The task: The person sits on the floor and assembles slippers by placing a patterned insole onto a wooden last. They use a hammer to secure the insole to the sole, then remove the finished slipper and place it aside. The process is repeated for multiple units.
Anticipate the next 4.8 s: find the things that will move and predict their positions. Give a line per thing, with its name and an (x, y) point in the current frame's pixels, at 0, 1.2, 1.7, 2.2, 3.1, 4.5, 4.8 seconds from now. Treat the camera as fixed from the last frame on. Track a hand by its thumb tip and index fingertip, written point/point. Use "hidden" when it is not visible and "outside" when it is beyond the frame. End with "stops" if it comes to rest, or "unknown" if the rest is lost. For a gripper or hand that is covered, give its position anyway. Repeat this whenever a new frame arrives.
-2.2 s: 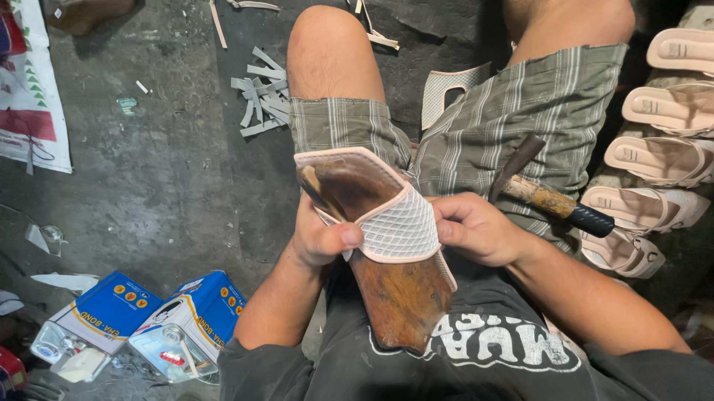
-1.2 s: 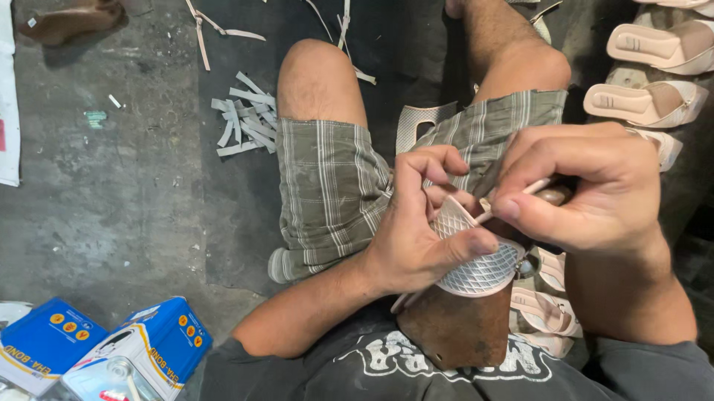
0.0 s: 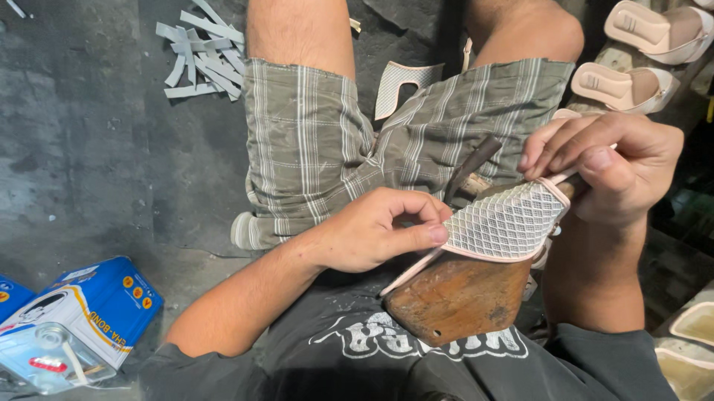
pink slipper with white mesh upper: (491, 226) (424, 159) (411, 154) (433, 165) (443, 162) (429, 65) (424, 75)
hammer: (477, 178) (477, 178) (477, 178) hidden hidden (440, 184) (595, 199)
left hand: (439, 237)/(430, 242) (446, 209)/(440, 162) (433, 201)/(431, 172) (434, 152)/(438, 95) (439, 154)/(437, 100) (378, 54)/(349, 13) (368, 51)/(354, 31)
right hand: (598, 155)/(563, 166) (480, 140)/(462, 124) (439, 167)/(463, 101) (486, 151)/(472, 117) (490, 145)/(474, 120) (451, 214)/(458, 177) (553, 214)/(562, 159)

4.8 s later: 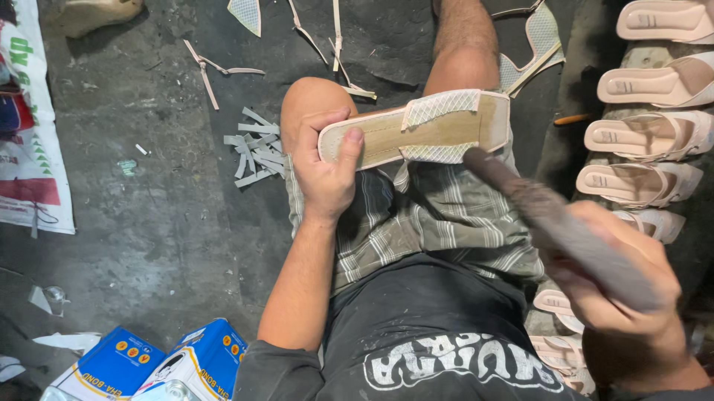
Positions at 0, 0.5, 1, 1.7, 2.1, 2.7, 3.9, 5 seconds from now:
pink slipper with white mesh upper: (418, 129) (414, 133) (415, 124) (414, 125) (401, 135) (421, 128) (415, 185) (415, 185)
hammer: (575, 245) (546, 169) (536, 131) (536, 150) (571, 185) (542, 228) (561, 151) (484, 179)
left hand: (356, 130)/(343, 116) (355, 127)/(342, 115) (351, 119)/(338, 106) (353, 114)/(341, 100) (353, 117)/(342, 104) (355, 114)/(345, 102) (287, 171)/(279, 166) (326, 252)/(322, 236)
right hand: (547, 258)/(545, 202) (512, 199)/(549, 153) (521, 179)/(549, 113) (507, 188)/(541, 138) (503, 201)/(541, 153) (497, 232)/(514, 198) (520, 166)/(533, 156) (430, 226)/(456, 200)

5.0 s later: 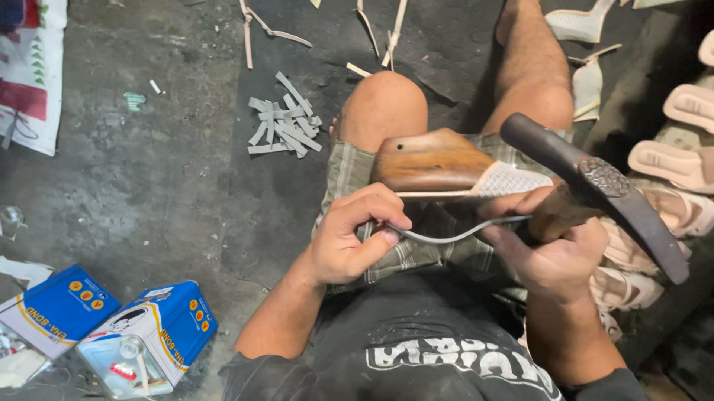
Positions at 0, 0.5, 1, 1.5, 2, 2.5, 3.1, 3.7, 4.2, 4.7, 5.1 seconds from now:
brown wooden shoe last: (441, 165) (451, 137) (453, 130) (450, 128) hidden hidden (438, 201) (436, 264) stops
pink slipper with white mesh upper: (496, 186) (488, 165) (492, 158) (504, 161) (506, 163) (505, 167) (415, 71) (562, 95) hidden hidden hidden
hammer: (580, 200) (618, 170) (534, 247) (534, 214) (710, 375) (507, 278) (524, 269) stops
gray shank strip: (452, 237) (495, 190) (488, 166) (496, 166) (518, 160) (525, 163) hidden hidden hidden hidden hidden
left hand: (386, 231)/(390, 214) (424, 164)/(410, 124) (441, 159)/(404, 125) (457, 162)/(430, 111) (484, 196)/(534, 116) (498, 211)/(543, 115) (344, 74)/(460, 59) (482, 70)/(576, 96) (536, 235)/(549, 206) (535, 232)/(545, 207) (544, 186)/(541, 127)
right hand: (497, 233)/(533, 215) (540, 203)/(565, 189) (521, 253)/(524, 227) (531, 230)/(512, 231) (659, 362)/(624, 306) (516, 299)/(530, 276) (462, 306)/(493, 239) (510, 231)/(510, 190) outside outside outside

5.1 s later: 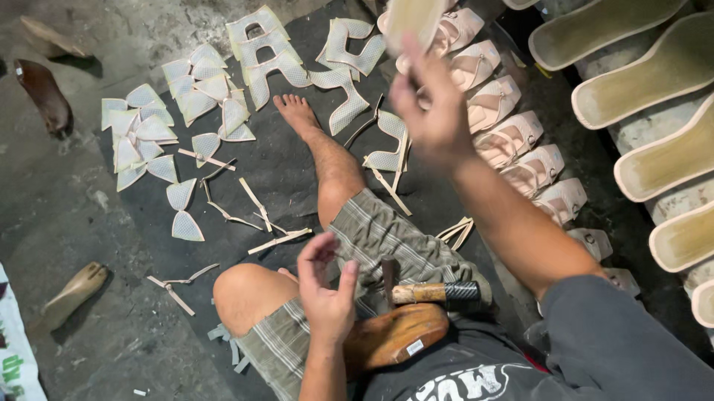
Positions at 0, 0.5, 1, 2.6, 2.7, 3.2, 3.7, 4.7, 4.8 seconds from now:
brown wooden shoe last: (390, 338) (368, 340) (350, 295) (379, 324) (376, 320) (353, 304) (356, 301) (401, 374) (400, 379)
pink insole: (415, 20) (199, 364) (268, 295) (309, 285) (306, 279) (294, 276) (291, 267) (311, 329) (306, 336)
bow-shaped mesh upper with pearl: hidden hidden hidden hidden hidden (273, 164) (283, 195) (345, 382) (344, 384)
left hand: (355, 265)/(321, 238) (164, 398)/(217, 315) (281, 343)/(320, 283) (328, 292)/(324, 280) (324, 284)/(322, 276) (310, 271)/(307, 269) (306, 266)/(306, 261) (301, 349)/(326, 305) (294, 356)/(325, 314)
right hand: (392, 106)/(399, 53) (397, 373)/(362, 339) (367, 358)/(350, 312) (322, 231)/(315, 225) (305, 187)/(303, 186) (277, 168)/(272, 160) (292, 97)/(295, 94) (355, 363)/(333, 347) (356, 369)/(333, 354)

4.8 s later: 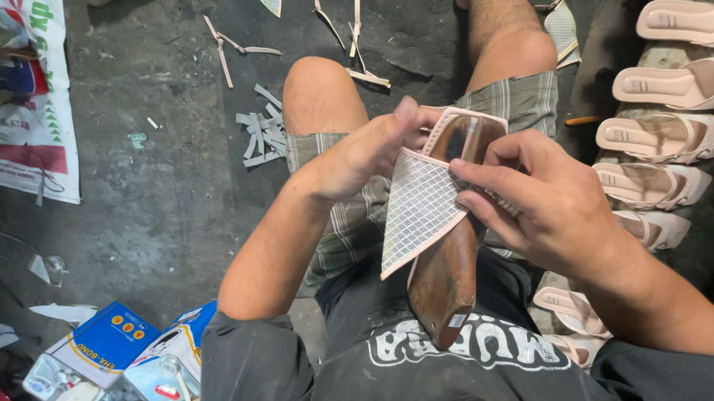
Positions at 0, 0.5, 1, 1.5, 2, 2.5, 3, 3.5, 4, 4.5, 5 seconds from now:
brown wooden shoe last: (452, 245) (449, 234) (455, 238) (448, 244) (454, 259) (452, 262) (447, 258) (429, 277) (428, 281) (421, 277) (389, 250)
pink insole: (442, 128) (423, 138) (425, 142) (416, 148) (433, 155) (430, 159) (419, 162) (429, 173) (421, 186) (414, 171) (389, 157)
bow-shaped mesh upper with pearl: (441, 203) (466, 214) (462, 221) (456, 225) (469, 230) (466, 233) (463, 235) (460, 256) (454, 261) (440, 249) (396, 213)
left hand: (429, 135)/(466, 125) (432, 197)/(447, 137) (436, 204)/(450, 142) (423, 212)/(443, 144) (397, 191)/(403, 190) (402, 185)/(407, 184) (401, 210)/(404, 187) (444, 240)/(448, 187) (433, 252)/(435, 200) (429, 230)/(430, 182) (365, 190)/(374, 156)
right hand: (461, 199)/(458, 166) (640, 175)/(545, 158) (530, 202)/(513, 193) (512, 198)/(512, 196) (523, 205)/(526, 211) (522, 206)/(525, 210) (511, 207)/(514, 206) (498, 235)/(502, 228) (491, 222)/(482, 219) (473, 232)/(455, 211) (451, 225)/(451, 235)

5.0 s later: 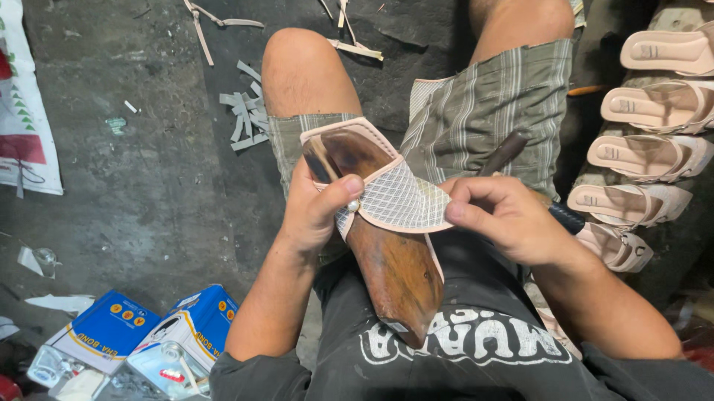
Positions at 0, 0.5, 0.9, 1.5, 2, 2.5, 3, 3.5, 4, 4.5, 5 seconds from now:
brown wooden shoe last: (385, 245) (376, 272) (384, 309) (495, 280) (502, 296) hidden hidden hidden hidden hidden hidden
pink insole: (379, 143) (356, 174) (353, 224) (448, 277) (463, 272) (474, 176) (472, 179) (457, 176) (466, 182) (477, 182) (486, 183)
bow-shaped mesh upper with pearl: (390, 203) (378, 226) (396, 277) (505, 223) (519, 243) (434, 174) (435, 185) (422, 180) (427, 192) (440, 195) (450, 187)
left hand: (355, 182)/(364, 142) (334, 216)/(349, 169) (350, 279)/(345, 211) (459, 230)/(454, 215) (468, 267)/(459, 265) (480, 245)/(488, 207) (472, 239)/(462, 178) (463, 232)/(463, 194) (466, 249)/(454, 176) (453, 175)/(456, 124) (464, 192)/(470, 123)
right hand: (450, 213)/(450, 223) (424, 234)/(428, 246) (396, 287)/(357, 257) (529, 126)/(537, 150) (596, 162)/(595, 182) (582, 128)/(536, 97) (513, 160)/(495, 137) (480, 179)/(474, 131) (502, 193)/(485, 136) (514, 176)/(489, 146) (521, 169)/(493, 144)

